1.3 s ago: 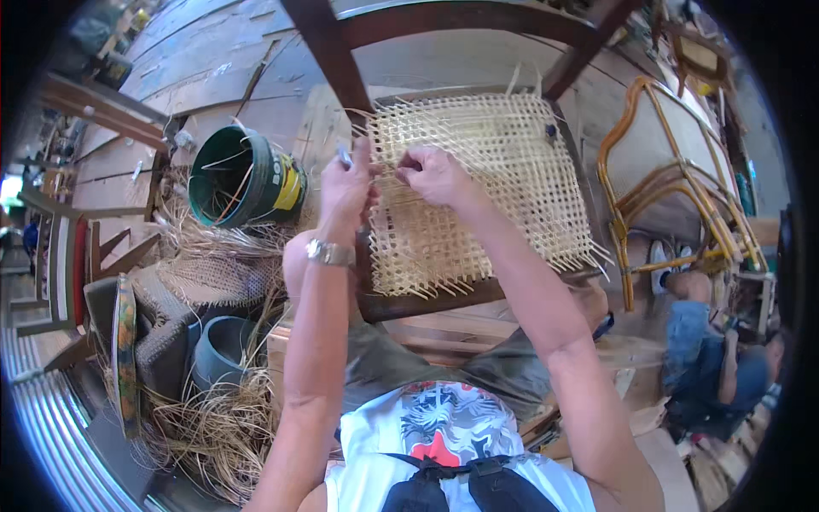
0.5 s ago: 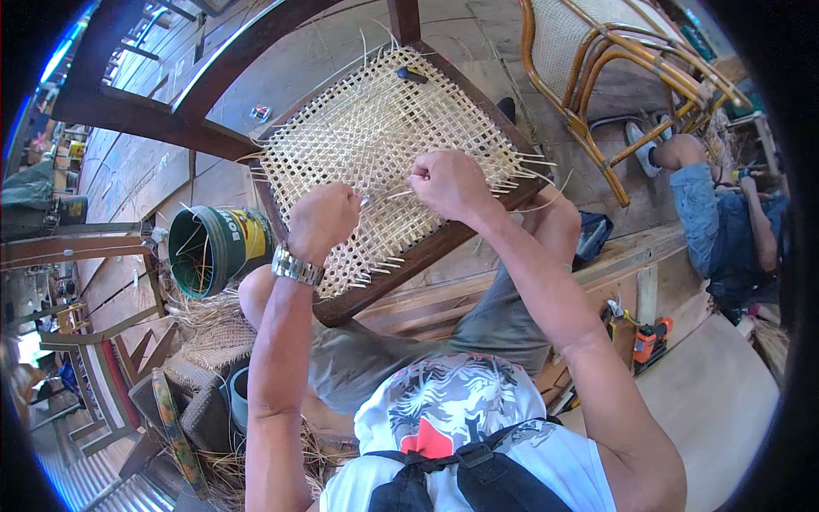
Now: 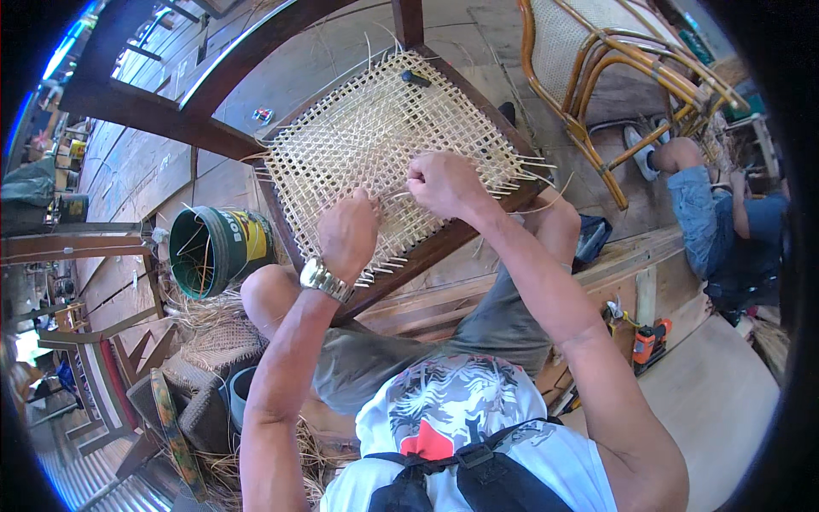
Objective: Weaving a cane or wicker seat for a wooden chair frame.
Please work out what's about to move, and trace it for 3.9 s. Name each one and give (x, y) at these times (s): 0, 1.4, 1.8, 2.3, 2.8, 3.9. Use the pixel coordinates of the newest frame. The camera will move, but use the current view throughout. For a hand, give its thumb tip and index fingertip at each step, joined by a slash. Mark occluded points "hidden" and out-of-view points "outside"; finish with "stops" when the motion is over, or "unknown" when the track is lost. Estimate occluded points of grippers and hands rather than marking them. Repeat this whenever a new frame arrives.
thin cane strand: (397, 195) (384, 194) (387, 191) (369, 198) (305, 166) (363, 195)
small metal weaving tool: (377, 202) (363, 197) (343, 189) (314, 177) (281, 165) hidden
left hand: (367, 205)/(359, 207) (349, 200)/(342, 200) (362, 201)/(355, 207) (354, 195)/(341, 208) (279, 169)/(271, 183) (351, 195)/(336, 207)
right hand: (412, 180)/(417, 184) (404, 174)/(409, 177) (402, 172)/(408, 173) (383, 188)/(388, 188) (331, 167)/(335, 169) (373, 191)/(377, 187)

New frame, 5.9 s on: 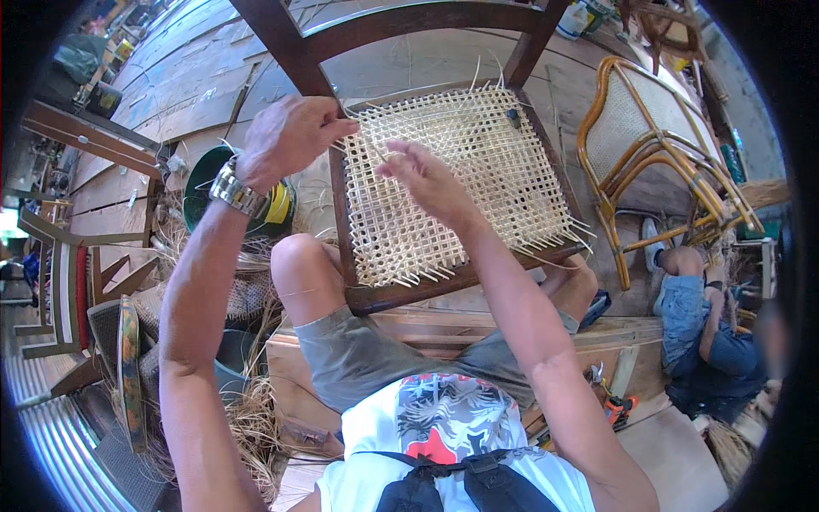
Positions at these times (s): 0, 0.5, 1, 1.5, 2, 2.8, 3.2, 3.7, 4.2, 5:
thin cane strand: (369, 143) (412, 180) (397, 182) (363, 136) (406, 182) (370, 173) (367, 148) (390, 172) (378, 180) (344, 157)
small metal weaving tool: hidden (399, 187) (395, 185) (391, 184) (387, 182) (365, 152) (352, 134) (380, 174) (353, 173) (312, 173)
left hand: (349, 128)/(324, 131) (379, 185)/(374, 186) (394, 181)/(380, 194) (343, 133)/(311, 136) (365, 180)/(357, 180) (336, 159)/(319, 159) (347, 144)/(328, 146) (360, 178)/(354, 175) (374, 175)/(356, 186) (306, 178)/(303, 181)
right hand: (397, 158)/(390, 159) (427, 177)/(434, 179) (409, 186)/(415, 187) (382, 156)/(382, 155) (417, 172)/(427, 176) (400, 185)/(406, 182) (377, 159)/(379, 160) (402, 170)/(410, 170) (388, 180)/(394, 179) (357, 152)/(360, 154)

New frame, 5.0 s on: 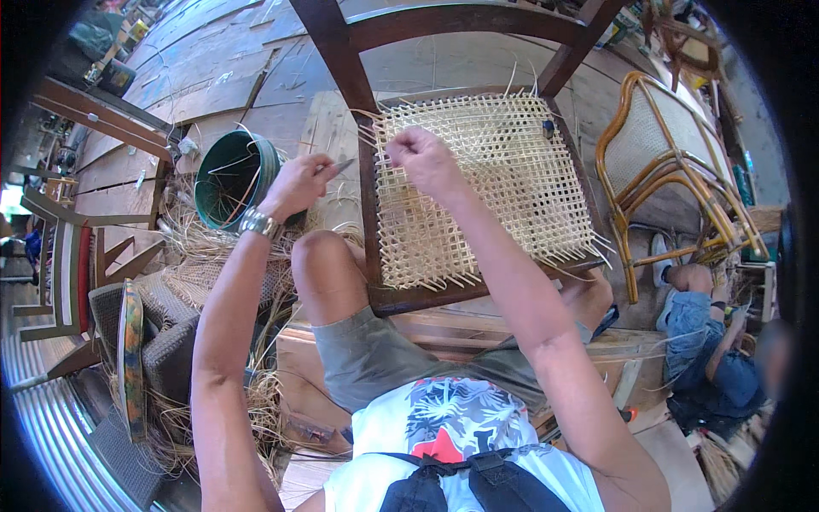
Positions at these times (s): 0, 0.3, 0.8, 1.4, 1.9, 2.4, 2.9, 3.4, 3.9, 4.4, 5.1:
thin cane strand: (377, 154) (407, 167) (411, 168) (344, 149) (385, 157) (397, 161) (387, 167) (332, 142) (380, 153) stops
small metal weaving tool: (342, 166) (390, 168) (395, 172) (275, 126) (368, 165) (333, 149) (300, 135) (271, 123) (369, 158) stops
left hand: (335, 171)/(331, 173) (377, 168)/(366, 169) (385, 173)/(371, 176) (278, 129)/(263, 138) (361, 164)/(352, 166) (369, 167)/(363, 166) (378, 171)/(364, 173) (272, 128)/(264, 132) (357, 156)/(346, 160) (365, 157)/(355, 159) (372, 161)/(363, 160)
right hand: (391, 149)/(393, 151) (415, 166)/(424, 167) (422, 169)/(423, 166) (402, 172)/(409, 159) (394, 153)/(399, 153) (410, 162)/(416, 164) (400, 166)/(406, 165) (386, 173)/(392, 163) (386, 154)/(390, 154) (400, 165)/(405, 166) (412, 166)/(416, 163)

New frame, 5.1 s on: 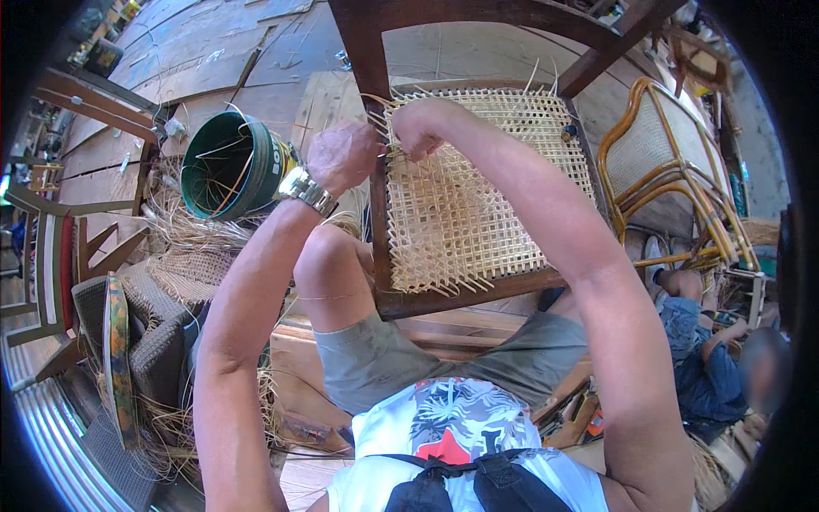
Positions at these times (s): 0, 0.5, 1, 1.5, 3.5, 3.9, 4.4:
yellow and green cutting pliers: hidden hidden hidden hidden (592, 378) (609, 359) (628, 334)
left hand: (379, 149)/(368, 148) (376, 150)/(364, 154) (374, 155)/(365, 152) (371, 152)/(362, 160) (302, 100)/(291, 94) (337, 114)/(334, 121) (344, 111)/(335, 129)
right hand: (420, 157)/(425, 154) (413, 145)/(408, 145) (410, 148)/(414, 147) (410, 152)/(407, 149) (585, 382)/(608, 380) (558, 390)/(584, 377) (652, 324)/(644, 320)

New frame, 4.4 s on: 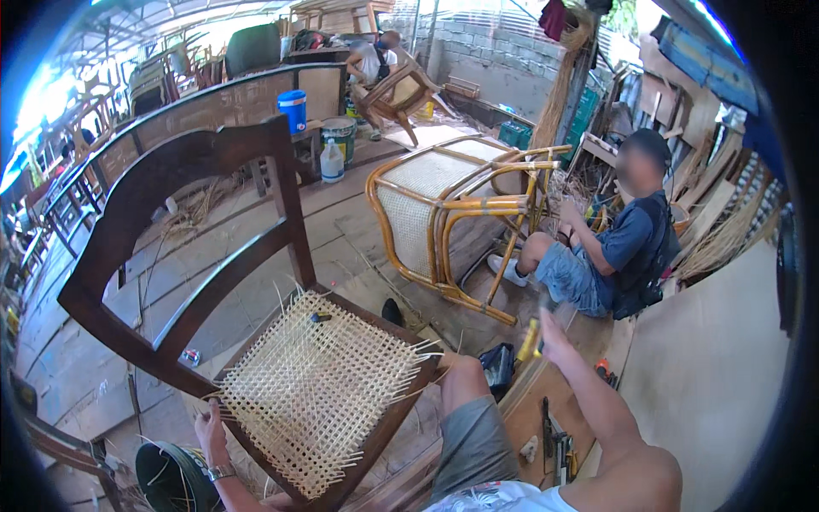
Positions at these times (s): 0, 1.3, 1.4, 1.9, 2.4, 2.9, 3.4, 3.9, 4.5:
small metal weaving tool: hidden (218, 413) (215, 413) (202, 413) (190, 413) hidden hidden hidden hidden
yellow and green cutting pliers: (530, 340) (264, 438) (265, 441) (256, 434) (270, 459) (256, 428) (246, 428) (395, 432) (544, 404)
left hand: (210, 404)/(215, 418) (224, 403)/(228, 411) (220, 401)/(224, 408) (219, 391)/(223, 403) (201, 399)/(212, 407) (220, 393)/(221, 401) (222, 396)/(225, 403) (230, 395)/(218, 389) (210, 410)/(205, 415)
right hand: (535, 313)/(530, 318) (235, 428)/(253, 437) (242, 435)/(258, 440) (236, 415)/(249, 437) (246, 446)/(261, 457) (237, 412)/(250, 433) (224, 411)/(240, 423) (404, 438)/(392, 441) (535, 417)/(551, 396)

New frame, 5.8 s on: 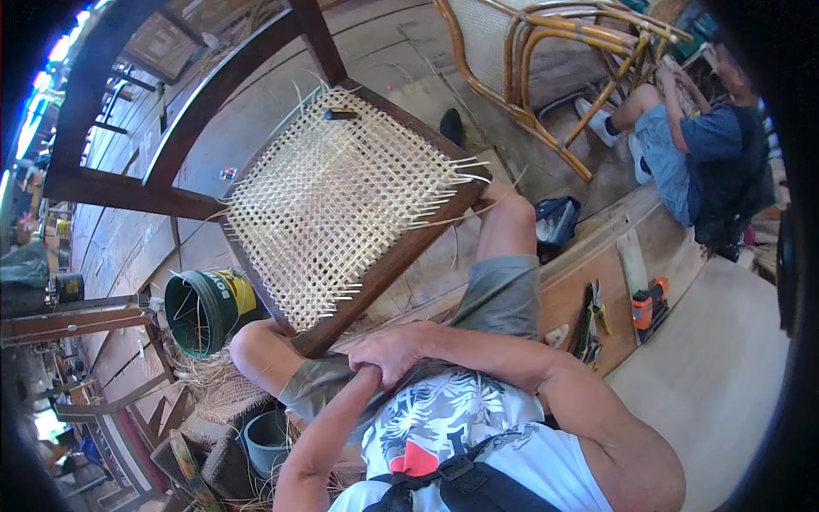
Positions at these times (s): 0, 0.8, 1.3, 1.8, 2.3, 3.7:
small metal weaving tool: hidden hidden (483, 202) (502, 212) (511, 212) hidden
dark green-handled screwdriver: hidden hidden (617, 302) (477, 267) (470, 255) hidden
left hand: (419, 336)/(420, 335) (475, 202)/(471, 199) (473, 226)/(469, 220) (482, 230)/(484, 221) (490, 229)/(492, 222) (342, 309)/(339, 304)
right hand: (393, 395)/(363, 376) (579, 333)/(613, 309) (609, 330)/(625, 294) (485, 298)/(476, 263) (475, 280)/(468, 252) (576, 191)/(580, 183)

